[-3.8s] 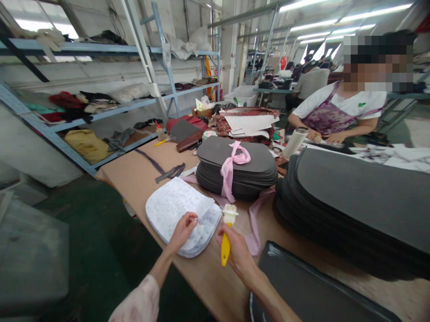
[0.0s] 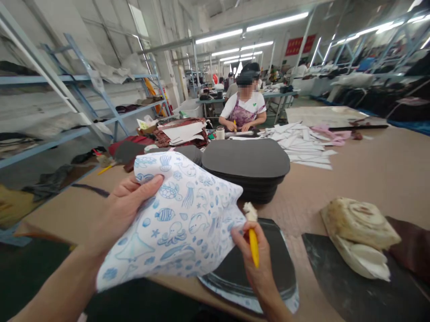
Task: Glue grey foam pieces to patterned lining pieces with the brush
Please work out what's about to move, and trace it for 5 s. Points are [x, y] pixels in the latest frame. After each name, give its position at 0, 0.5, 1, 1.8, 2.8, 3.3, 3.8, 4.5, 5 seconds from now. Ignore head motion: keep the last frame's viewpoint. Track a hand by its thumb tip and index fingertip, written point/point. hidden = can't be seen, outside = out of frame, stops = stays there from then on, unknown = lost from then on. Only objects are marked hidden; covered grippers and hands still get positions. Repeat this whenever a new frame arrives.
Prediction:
yellow-handled glue brush: [253, 234] [300, 263] [306, 256] [318, 273] [303, 265] [295, 261] [294, 261] [300, 259] [300, 259]
blue-patterned white lining piece: [178, 219] [242, 240] [244, 245] [249, 252] [238, 257] [235, 253] [235, 252] [241, 255] [237, 246]
left hand: [172, 183]/[170, 175] [214, 215]/[213, 212] [213, 242]/[211, 223] [212, 252]/[215, 239] [205, 236]/[208, 235] [198, 235]/[201, 233] [197, 234]/[200, 231] [203, 237]/[207, 234] [203, 235]/[207, 233]
right hand: [234, 231]/[244, 232] [281, 262]/[289, 264] [290, 256]/[296, 257] [298, 269]/[302, 271] [281, 259]/[292, 263] [276, 259]/[283, 264] [276, 260]/[282, 261] [285, 262]/[289, 261] unknown

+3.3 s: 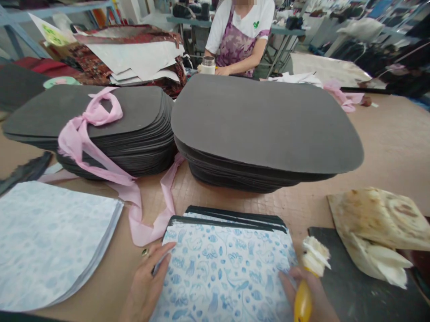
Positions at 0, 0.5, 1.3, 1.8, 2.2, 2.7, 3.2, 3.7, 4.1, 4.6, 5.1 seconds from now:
yellow-handled glue brush: [308, 280] [306, 278] [312, 272] [312, 272] [312, 273] [312, 273] [310, 270] [308, 269] [329, 278] [281, 261] [279, 253]
blue-patterned white lining piece: [227, 276] [226, 272] [234, 276] [230, 274] [231, 278] [236, 278] [238, 271] [240, 268] [240, 272] [238, 285] [239, 298]
left hand: [169, 256]/[174, 246] [167, 252]/[173, 241] [177, 258]/[184, 248] [176, 256]/[184, 246] [176, 255]/[184, 246] [175, 253]/[179, 242] [216, 262]/[219, 242] [219, 264]/[223, 241] [220, 264]/[224, 240] [222, 272]/[222, 243] [206, 267]/[203, 240]

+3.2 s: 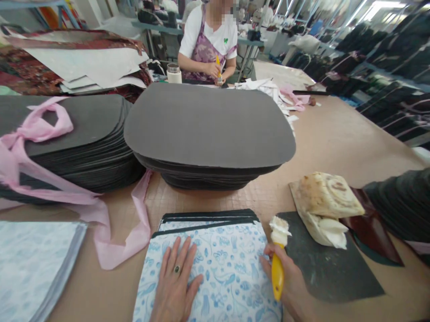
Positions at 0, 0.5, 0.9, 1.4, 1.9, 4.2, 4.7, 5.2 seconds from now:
yellow-handled glue brush: [278, 255] [277, 255] [291, 259] [254, 253] [252, 245] [294, 179] [279, 260] [270, 305]
blue-patterned white lining piece: [212, 273] [213, 269] [211, 271] [212, 279] [211, 284] [257, 317] stops
grey foam piece: [210, 125] [210, 125] [210, 125] [210, 125] [210, 125] [195, 120] [207, 267] [221, 318]
left hand: [195, 270]/[196, 248] [198, 271]/[200, 246] [200, 271]/[201, 245] [201, 278]/[198, 248] [185, 277]/[179, 250] unknown
right hand: [261, 258]/[264, 255] [263, 257]/[263, 253] [269, 255]/[271, 253] [239, 257]/[239, 246] [243, 248]/[242, 233] [261, 183]/[252, 168] unknown

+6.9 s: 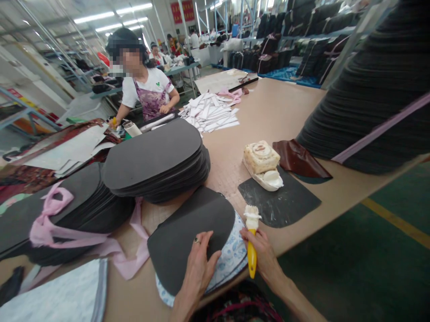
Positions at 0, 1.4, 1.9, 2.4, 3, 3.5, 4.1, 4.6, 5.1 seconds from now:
yellow-handled glue brush: [252, 240] [227, 229] [189, 229] [198, 232] [188, 229] [182, 237] [207, 239] [191, 245] [189, 248]
grey foam piece: [189, 238] [208, 257] [189, 257] [197, 251] [180, 257] [170, 265] [188, 273] [180, 284] [187, 279]
left hand: [214, 251]/[213, 233] [194, 292]/[190, 260] [173, 280]/[173, 262] [161, 259]/[154, 244] [157, 255]/[151, 239] [162, 259]/[141, 242] [177, 268]/[165, 246] [172, 251]/[178, 251] [153, 243]/[160, 250]
right hand: [248, 240]/[240, 233] [219, 233]/[217, 223] [182, 233]/[181, 225] [192, 244]/[190, 235] [182, 243]/[176, 236] [176, 248]/[169, 243] [199, 250]/[194, 241] [185, 252]/[175, 247] unknown

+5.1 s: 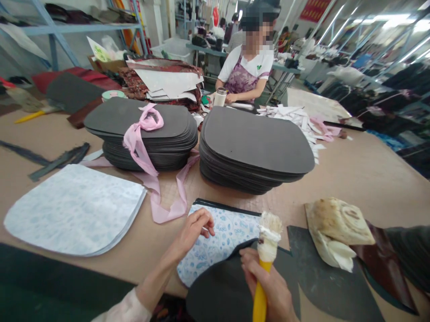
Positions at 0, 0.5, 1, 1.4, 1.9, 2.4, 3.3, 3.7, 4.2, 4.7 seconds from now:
yellow-handled glue brush: [259, 259] [249, 257] [255, 273] [309, 270] [314, 273] [298, 278] [373, 288] [315, 259] [290, 291] outside
grey foam piece: [245, 287] [248, 286] [260, 286] [251, 276] [262, 279] [259, 289] [278, 286] [253, 267] [286, 269] [300, 282]
brown leather piece with dark green backing: hidden hidden [228, 245] [226, 235] [242, 235] [241, 239] [234, 247] [210, 229] [243, 259] [259, 250]
left hand: [213, 218]/[213, 228] [226, 240]/[218, 244] [215, 230]/[212, 234] [205, 223]/[201, 228] [215, 226]/[215, 227] [218, 256]/[219, 233] [211, 243]/[211, 223] [216, 250]/[220, 236] [250, 273]/[247, 245] [279, 271]/[243, 218]

